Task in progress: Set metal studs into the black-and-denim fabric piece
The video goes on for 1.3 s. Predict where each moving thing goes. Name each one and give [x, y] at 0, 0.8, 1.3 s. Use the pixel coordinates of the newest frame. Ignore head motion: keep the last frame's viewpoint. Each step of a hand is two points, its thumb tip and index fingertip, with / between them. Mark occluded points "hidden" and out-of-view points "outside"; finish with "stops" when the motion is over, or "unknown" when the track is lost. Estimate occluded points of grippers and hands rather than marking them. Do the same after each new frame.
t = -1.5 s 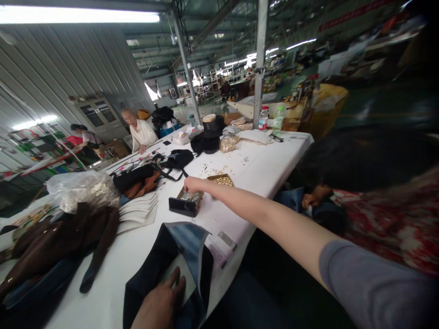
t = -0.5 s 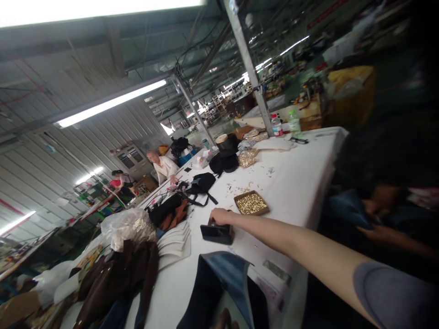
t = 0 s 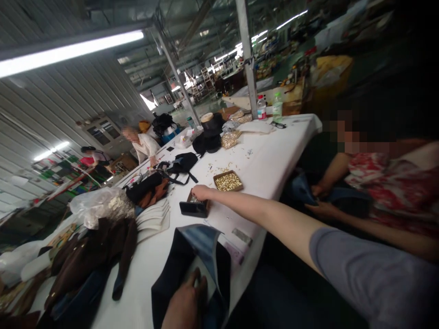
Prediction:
right hand: [190, 198]/[193, 197] [196, 188]/[195, 189] [197, 189]/[195, 188]

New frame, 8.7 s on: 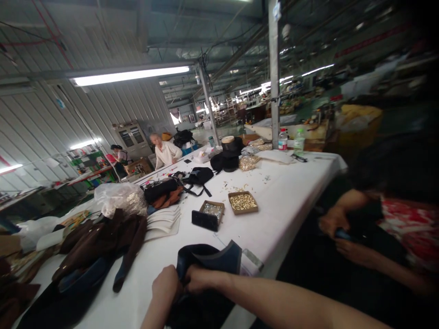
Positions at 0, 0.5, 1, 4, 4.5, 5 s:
black-and-denim fabric piece: [204, 279] [206, 287] [201, 288] [204, 292] [201, 286] [195, 297]
right hand: [190, 296]/[192, 291] [184, 296]/[185, 294] [185, 295]/[183, 295] [194, 296]/[191, 297] unknown

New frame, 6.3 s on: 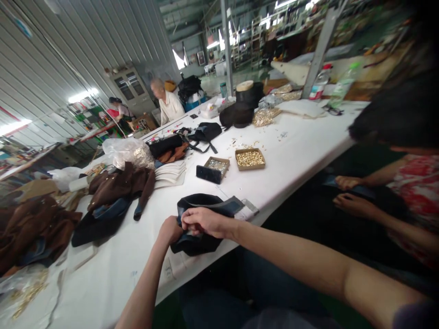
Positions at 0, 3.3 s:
right hand: [186, 222]/[185, 223] [251, 131]/[245, 132]

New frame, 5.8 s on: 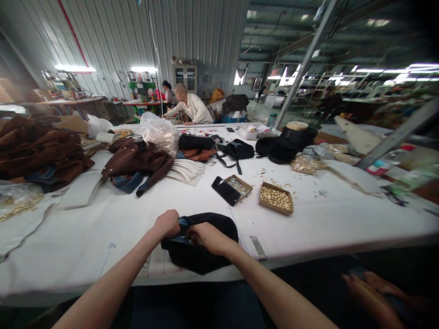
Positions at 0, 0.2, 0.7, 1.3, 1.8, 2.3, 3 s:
left hand: [181, 226]/[176, 224] [181, 226]/[176, 224] [182, 226]/[176, 227] [183, 226]/[177, 226] [174, 231]/[177, 230] stops
right hand: [196, 238]/[187, 240] [196, 238]/[191, 242] [190, 238]/[187, 237] [185, 227]/[180, 224] [186, 235]/[183, 236] [183, 231]/[179, 231] [188, 230]/[186, 229]

